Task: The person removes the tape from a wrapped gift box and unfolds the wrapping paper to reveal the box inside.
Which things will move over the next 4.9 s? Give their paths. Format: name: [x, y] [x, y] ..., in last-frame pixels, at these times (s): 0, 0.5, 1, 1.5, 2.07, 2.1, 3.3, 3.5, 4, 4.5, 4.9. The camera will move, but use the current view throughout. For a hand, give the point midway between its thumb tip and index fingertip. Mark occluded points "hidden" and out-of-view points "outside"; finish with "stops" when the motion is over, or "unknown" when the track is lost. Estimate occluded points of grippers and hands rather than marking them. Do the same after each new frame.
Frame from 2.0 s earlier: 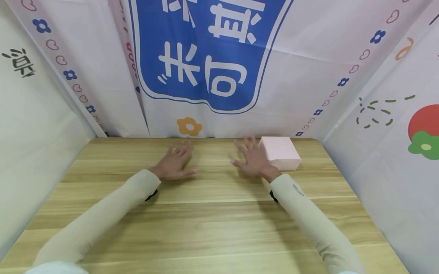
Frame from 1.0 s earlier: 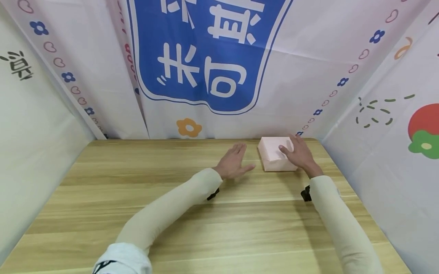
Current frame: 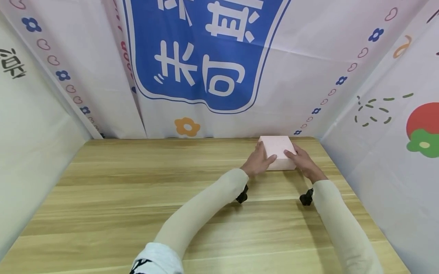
pink wrapped gift box: [278, 152] [273, 153] [270, 154] [261, 156] [249, 158] [248, 158] [219, 163] stops
left hand: [262, 147] [258, 147] [252, 149] [245, 159] [233, 157] [232, 156] [199, 159] [198, 159] [198, 156] [194, 144] [196, 144]
right hand: [280, 145] [277, 146] [275, 147] [268, 150] [256, 152] [255, 152] [226, 158] [225, 158] [226, 156] [223, 159] [225, 162]

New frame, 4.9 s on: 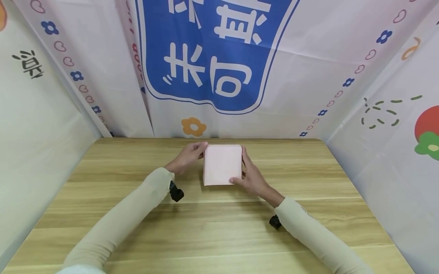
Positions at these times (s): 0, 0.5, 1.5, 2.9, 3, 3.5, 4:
left hand: [202, 144] [203, 144] [202, 148] [204, 168] stops
right hand: [231, 162] [236, 144] [233, 159] [231, 168] stops

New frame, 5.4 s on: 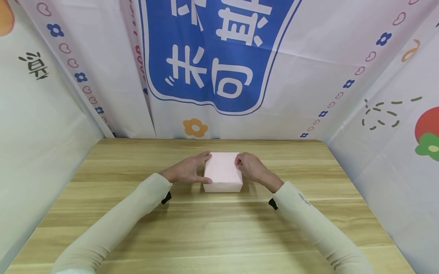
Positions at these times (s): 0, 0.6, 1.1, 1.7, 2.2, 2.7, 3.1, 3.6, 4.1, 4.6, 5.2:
right hand: [232, 166] [231, 165] [230, 164] [233, 166] [235, 165] [241, 164] [247, 157] [229, 170] stops

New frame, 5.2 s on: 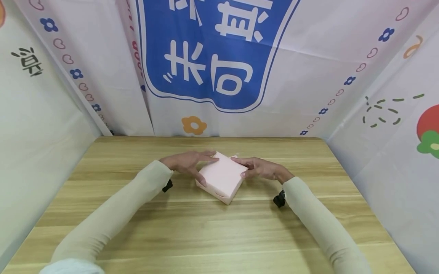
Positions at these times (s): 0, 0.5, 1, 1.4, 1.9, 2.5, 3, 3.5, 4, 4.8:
pink wrapped gift box: [222, 177] [223, 175] [225, 169] stops

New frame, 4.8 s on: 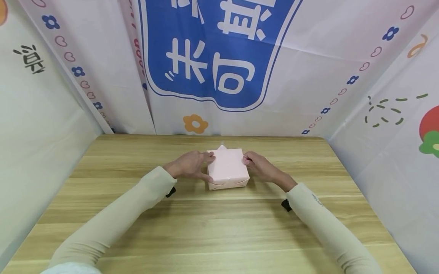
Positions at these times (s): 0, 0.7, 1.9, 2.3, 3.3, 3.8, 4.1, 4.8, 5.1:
pink wrapped gift box: [228, 167] [228, 167] [229, 166] [228, 165] [223, 178] [222, 178] [223, 177] [226, 173] [227, 172]
left hand: [208, 169] [208, 170] [209, 170] [210, 172] [209, 172] [209, 176] [211, 175] [215, 175] [215, 174]
right hand: [239, 164] [243, 163] [241, 159] [235, 165] [232, 168] [231, 168] [234, 164] [234, 165] [235, 168]

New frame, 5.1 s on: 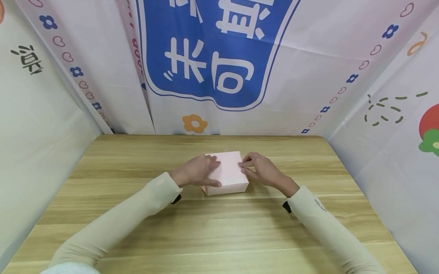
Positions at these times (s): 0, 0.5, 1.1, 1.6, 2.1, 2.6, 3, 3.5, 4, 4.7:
right hand: [234, 167] [233, 166] [232, 165] [233, 166] [233, 165] [232, 165] [234, 165] [234, 165] [238, 164] [243, 162]

